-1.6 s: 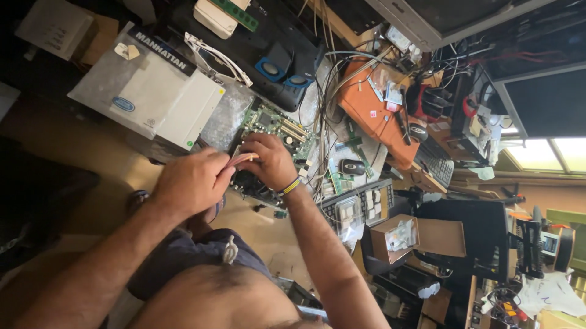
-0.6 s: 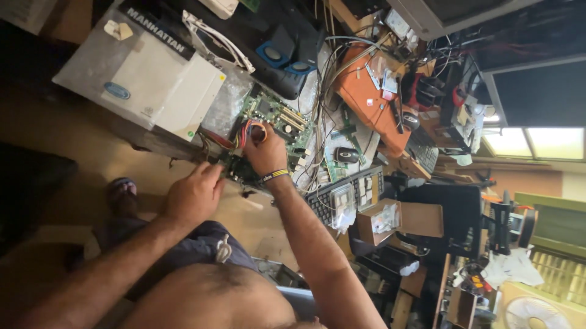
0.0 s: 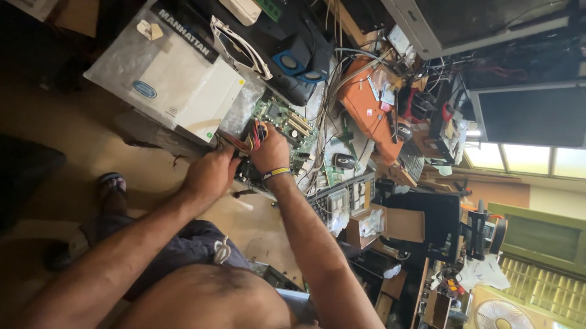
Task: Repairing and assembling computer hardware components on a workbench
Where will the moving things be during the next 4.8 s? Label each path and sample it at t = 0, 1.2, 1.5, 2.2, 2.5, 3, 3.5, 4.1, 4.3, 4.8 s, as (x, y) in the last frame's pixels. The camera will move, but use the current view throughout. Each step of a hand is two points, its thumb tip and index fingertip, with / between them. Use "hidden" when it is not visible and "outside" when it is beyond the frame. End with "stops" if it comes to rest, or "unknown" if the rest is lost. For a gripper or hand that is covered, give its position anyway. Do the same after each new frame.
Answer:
yellow CPU power cable: hidden hidden hidden hidden hidden (239, 181) (239, 181) (219, 180) (248, 191) (290, 199)
left hand: (238, 164)/(234, 153) (244, 158)/(237, 153) (247, 158)/(235, 161) (244, 151)/(239, 160) (235, 154)/(231, 168) (234, 170)/(233, 155) (187, 176)/(182, 165) (200, 200)/(206, 190) (209, 215)/(230, 204) (241, 229)/(244, 226)
right hand: (252, 136)/(259, 132) (245, 148)/(256, 139) (247, 152)/(262, 145) (247, 149)/(257, 151) (244, 149)/(251, 151) (264, 163)/(273, 148) (238, 233)/(239, 229) (202, 194)/(198, 183) (213, 215)/(211, 209) (262, 223)/(265, 220)

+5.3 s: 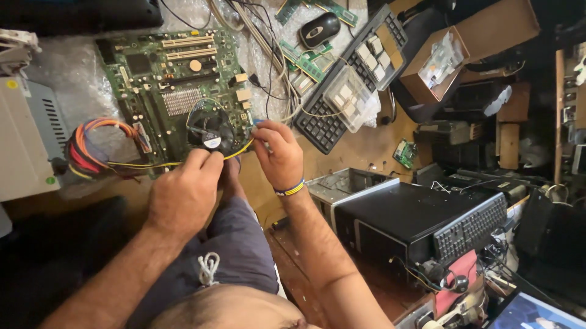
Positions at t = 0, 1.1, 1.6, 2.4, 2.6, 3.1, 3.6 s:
yellow CPU power cable: (174, 164) (158, 101) (152, 102) (96, 216) (101, 226) (115, 229) (129, 212)
left hand: (212, 165)/(216, 165) (214, 158)/(219, 145) (216, 159)/(221, 149) (186, 254)/(195, 240) (185, 253)/(193, 241) (182, 253)/(190, 238) (206, 218)/(203, 221)
right hand: (255, 136)/(253, 132) (249, 127)/(251, 125) (249, 131)/(251, 128) (218, 176)/(195, 103) (215, 175)/(182, 111) (209, 164)/(197, 120) (213, 161)/(209, 112)

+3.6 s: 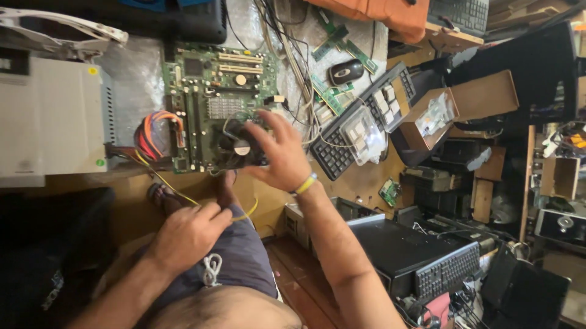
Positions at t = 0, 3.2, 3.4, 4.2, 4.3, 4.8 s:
yellow CPU power cable: (190, 201) (228, 167) (228, 166) (234, 166) stops
Manhattan plastic package: (18, 117) hidden (83, 128) (91, 128) (91, 129) (78, 130)
right hand: (245, 169)/(251, 126) (283, 145)/(285, 133) (281, 139)/(282, 136) (277, 129)/(280, 135) (276, 128)/(279, 134) (264, 165)/(272, 148)

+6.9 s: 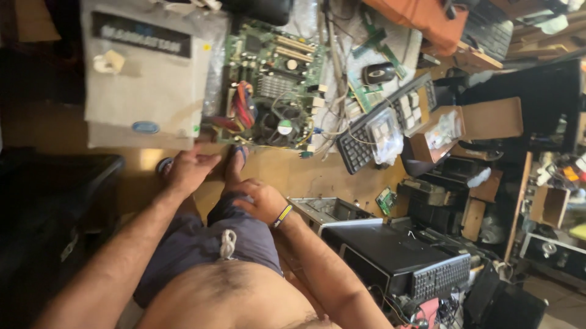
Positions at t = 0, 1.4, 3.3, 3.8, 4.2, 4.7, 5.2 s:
twisted yellow-white switch wire: hidden (354, 88) (357, 178) (335, 221) (286, 248) (242, 248) (242, 219)
left hand: (221, 157)/(215, 149) (165, 215)/(154, 206) unknown
right hand: (232, 201)/(231, 188) (357, 101)/(358, 109) (435, 137)/(413, 151) (443, 178)/(425, 181) (420, 216)/(403, 216) (380, 217)/(365, 220) (357, 203)/(350, 196)

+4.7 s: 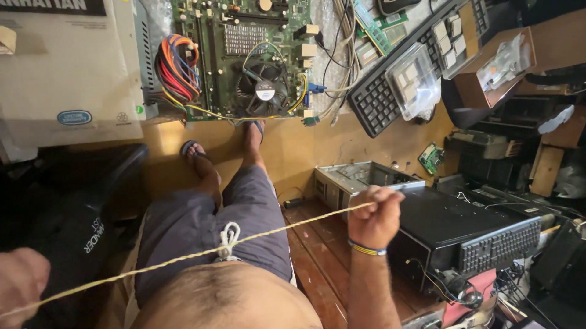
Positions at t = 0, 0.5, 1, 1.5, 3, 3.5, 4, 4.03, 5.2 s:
twisted yellow-white switch wire: (224, 247) (216, 215) (245, 168) (240, 132) (230, 174) (208, 223) (146, 256) (145, 253) outside
white magnifier visor with light: outside outside outside outside outside outside outside outside (132, 135)
left hand: (42, 307)/(17, 320) outside/(28, 270) (249, 208)/(248, 185) (270, 173)/(268, 167) (236, 184)/(235, 179) (177, 238)/(175, 226) (105, 284)/(83, 289) (104, 285)/(75, 291) (87, 206)/(115, 189)
right hand: (398, 196)/(377, 201) (370, 179)/(361, 170) (285, 174)/(278, 176) (279, 142)/(272, 148) (220, 159)/(218, 154) (212, 89)/(215, 84) outside outside (159, 257)/(151, 230)

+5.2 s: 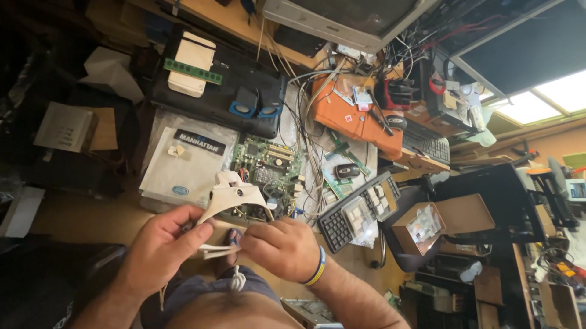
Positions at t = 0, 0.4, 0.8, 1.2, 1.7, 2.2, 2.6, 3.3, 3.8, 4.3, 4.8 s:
twisted yellow-white switch wire: (163, 297) (171, 307) (200, 278) (238, 243) hidden hidden hidden (282, 169) (277, 162) (259, 168) (257, 170)
white magnifier visor with light: (234, 203) (245, 219) (268, 207) (276, 180) (267, 164) (251, 179) (246, 177) (252, 161) (250, 160) (256, 168) (264, 170)
left hand: (212, 227)/(219, 224) (230, 239)/(238, 247) (255, 221)/(251, 232) (263, 197)/(258, 213) (252, 164)/(257, 179) (229, 185)/(234, 189) (224, 184)/(232, 189) (236, 159)/(241, 173) (235, 161)/(241, 172) (229, 176)/(231, 184) (226, 186)/(225, 192)
right hand: (247, 247)/(245, 236) (258, 222)/(259, 209) (276, 210)/(282, 198) (284, 181)/(288, 170) (302, 148)/(291, 152) (248, 165)/(239, 179) (245, 200)/(230, 201) (300, 167)/(303, 166) (278, 147)/(281, 146) (260, 140)/(261, 139) (257, 136)/(262, 133)

